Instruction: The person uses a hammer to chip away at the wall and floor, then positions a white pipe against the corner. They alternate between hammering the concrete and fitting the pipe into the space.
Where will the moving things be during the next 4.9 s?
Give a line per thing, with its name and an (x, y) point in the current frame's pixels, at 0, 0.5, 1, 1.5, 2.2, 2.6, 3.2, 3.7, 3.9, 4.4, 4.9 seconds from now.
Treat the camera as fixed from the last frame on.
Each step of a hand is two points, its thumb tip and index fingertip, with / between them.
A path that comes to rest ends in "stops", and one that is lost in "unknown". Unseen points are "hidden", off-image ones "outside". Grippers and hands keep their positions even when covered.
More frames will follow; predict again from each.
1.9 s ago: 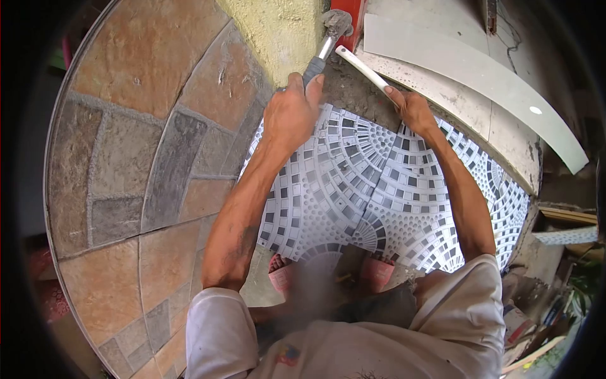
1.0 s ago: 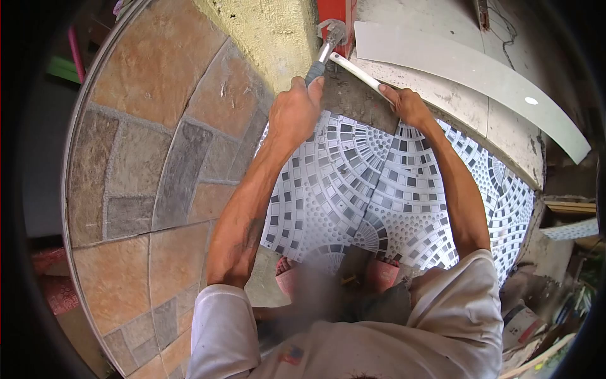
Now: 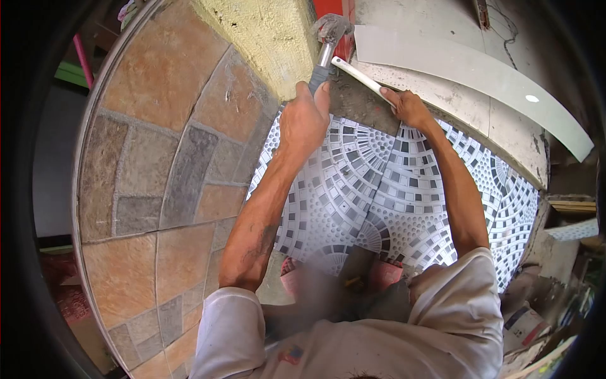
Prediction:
claw hammer with gray grip: (323, 67) (323, 72) (297, 90) (308, 85) (289, 119) (288, 127) (286, 120) (301, 85) (304, 84) (297, 73) (282, 93)
white plastic pipe: (374, 86) (376, 88) (372, 95) (371, 94) (366, 92) (358, 89) (355, 91) (357, 90) (356, 89) (356, 85) (340, 103)
left hand: (324, 86)/(311, 99) (322, 89)/(306, 102) (300, 106)/(292, 121) (311, 105)/(300, 113) (292, 132)/(286, 144) (290, 142)/(287, 154) (288, 135)/(283, 146) (304, 103)/(290, 109) (304, 96)/(291, 104) (306, 89)/(295, 103) (279, 109)/(269, 123)
right hand: (381, 91)/(398, 116) (383, 88)/(400, 114) (380, 101)/(394, 120) (378, 101)/(391, 124) (374, 95)/(387, 113) (368, 94)/(381, 109) (361, 94)/(378, 111) (363, 93)/(378, 113) (362, 91)/(380, 112) (361, 86)/(382, 110) (345, 112)/(361, 123)

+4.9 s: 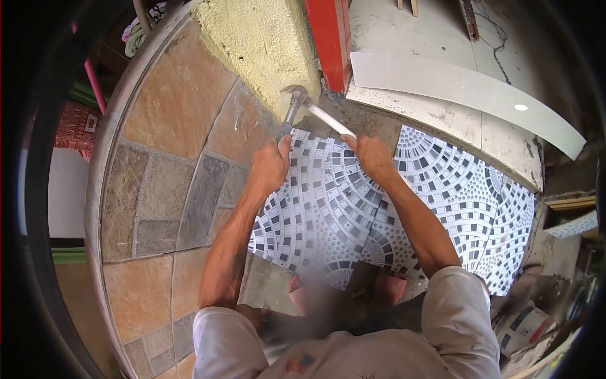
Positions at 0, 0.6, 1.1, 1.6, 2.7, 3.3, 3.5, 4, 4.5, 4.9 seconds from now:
claw hammer with gray grip: (288, 122) (284, 126) (298, 108) (306, 107) (311, 107) (308, 107) (298, 107) (285, 127) (330, 100) (312, 113)
white plastic pipe: (341, 129) (342, 123) (344, 120) (343, 120) (352, 122) (350, 120) (347, 132) (357, 132) (358, 129) (350, 140)
left hand: (286, 138)/(276, 151) (285, 142)/(279, 155) (302, 123)/(296, 135) (308, 121)/(298, 133) (312, 123)/(298, 129) (311, 122)/(299, 133) (299, 122)/(288, 135) (285, 143)/(278, 156) (328, 120)/(312, 125) (310, 129)/(296, 136)
right hand: (345, 138)/(361, 147) (345, 131)/(348, 155) (348, 127)/(354, 141) (347, 125)/(359, 145) (358, 126)/(365, 143) (355, 125)/(367, 141) (352, 132)/(350, 159) (362, 138)/(361, 160) (364, 136)/(362, 153) (356, 147)/(356, 170)

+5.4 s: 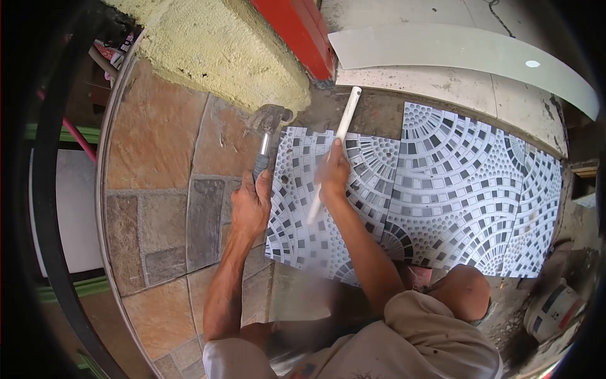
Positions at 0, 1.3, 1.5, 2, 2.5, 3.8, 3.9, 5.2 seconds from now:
claw hammer with gray grip: (263, 155) (267, 213) (267, 218) (282, 209) (275, 215) (277, 213) (282, 207) (286, 180)
white plastic pipe: (341, 135) (325, 136) (329, 133) (335, 137) (338, 134) (337, 136) (347, 136) (326, 153)
left hand: (265, 172)/(258, 182) (269, 228)/(268, 242) (268, 234)/(267, 246) (284, 224)/(279, 234) (276, 235)/(274, 239) (278, 230)/(274, 237) (285, 227)/(281, 232) (292, 200)/(281, 210)
right hand: (341, 140)/(326, 162) (323, 141)/(304, 151) (330, 137)/(306, 155) (340, 143)/(314, 157) (341, 139)/(319, 157) (341, 139)/(321, 157) (352, 140)/(331, 160) (328, 164)/(308, 187)

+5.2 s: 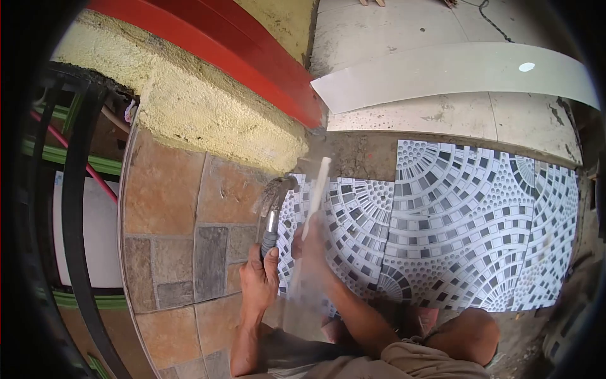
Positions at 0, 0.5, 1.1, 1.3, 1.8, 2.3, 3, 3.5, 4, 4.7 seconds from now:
claw hammer with gray grip: (271, 232) (296, 218) (278, 237) (271, 240) (270, 240) (268, 243) (273, 246) (273, 239) (224, 234) (244, 257)
white plastic pipe: (316, 202) (334, 191) (335, 183) (330, 176) (334, 180) (340, 178) (355, 180) (338, 188) (410, 281) (350, 199)
left hand: (275, 250)/(268, 257) (297, 237)/(287, 243) (278, 257)/(271, 262) (273, 259)/(268, 265) (273, 258)/(266, 261) (271, 261)/(266, 265) (275, 263)/(269, 266) (272, 257)/(271, 266) (253, 258)/(264, 260) (249, 269)/(259, 273)
right hand: (318, 213)/(301, 234) (332, 200)/(322, 215) (335, 191)/(343, 202) (326, 185)/(335, 192) (328, 185)/(344, 188) (331, 183)/(348, 185) (346, 188)/(363, 187) (338, 196)/(350, 197) (355, 245)/(376, 261) (348, 207)/(354, 198)

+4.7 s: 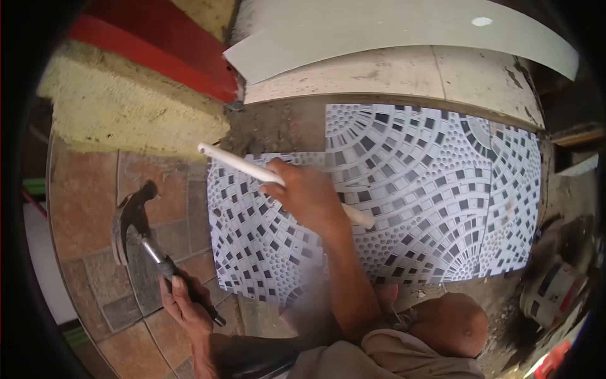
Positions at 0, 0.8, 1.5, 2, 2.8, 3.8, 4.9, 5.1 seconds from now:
claw hammer with gray grip: (163, 262) (167, 230) (206, 157) (188, 173) (205, 142) (199, 147) (189, 145) (199, 145)
white plastic pipe: (269, 177) (260, 148) (257, 142) (259, 142) (265, 133) (253, 134) stops
left hand: (170, 276)/(184, 277) (171, 247)/(179, 263) (212, 172)/(213, 183) (194, 186)/(206, 194) (213, 158)/(213, 170) (202, 159)/(206, 171) stops
right hand: (268, 187)/(275, 176) (255, 155)/(266, 142) (257, 152)/(270, 136) (258, 152)/(269, 143) (267, 143)/(277, 137) (252, 143)/(269, 133) (254, 144)/(270, 135) (253, 147)/(267, 140)

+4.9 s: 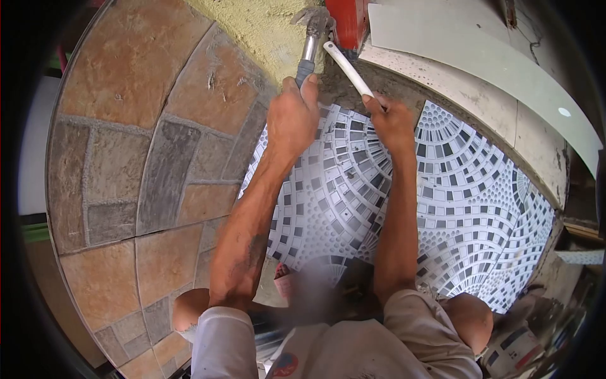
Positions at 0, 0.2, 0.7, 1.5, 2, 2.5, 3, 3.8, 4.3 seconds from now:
claw hammer with gray grip: (307, 62) (311, 68) (316, 67) (312, 65) (275, 96) (302, 99) (318, 79) (305, 114) (309, 116)
white plastic pipe: (365, 91) (364, 91) (368, 93) (360, 89) (359, 103) (392, 97) (386, 97) (387, 120) (385, 124)
left hand: (316, 80)/(301, 95) (314, 83)/(299, 99) (316, 85)/(301, 98) (317, 83)/(301, 99) (277, 109)/(272, 131) (303, 116)/(304, 136) (325, 95)/(316, 112) (311, 125)/(313, 145) (313, 125)/(327, 143)
right hand: (367, 99)/(376, 99) (367, 100)/(374, 102) (369, 102)/(376, 104) (364, 98)/(370, 100) (358, 114)/(357, 129) (393, 106)/(398, 113) (386, 106)/(394, 112) (382, 125)/(395, 120) (380, 127)/(389, 119)

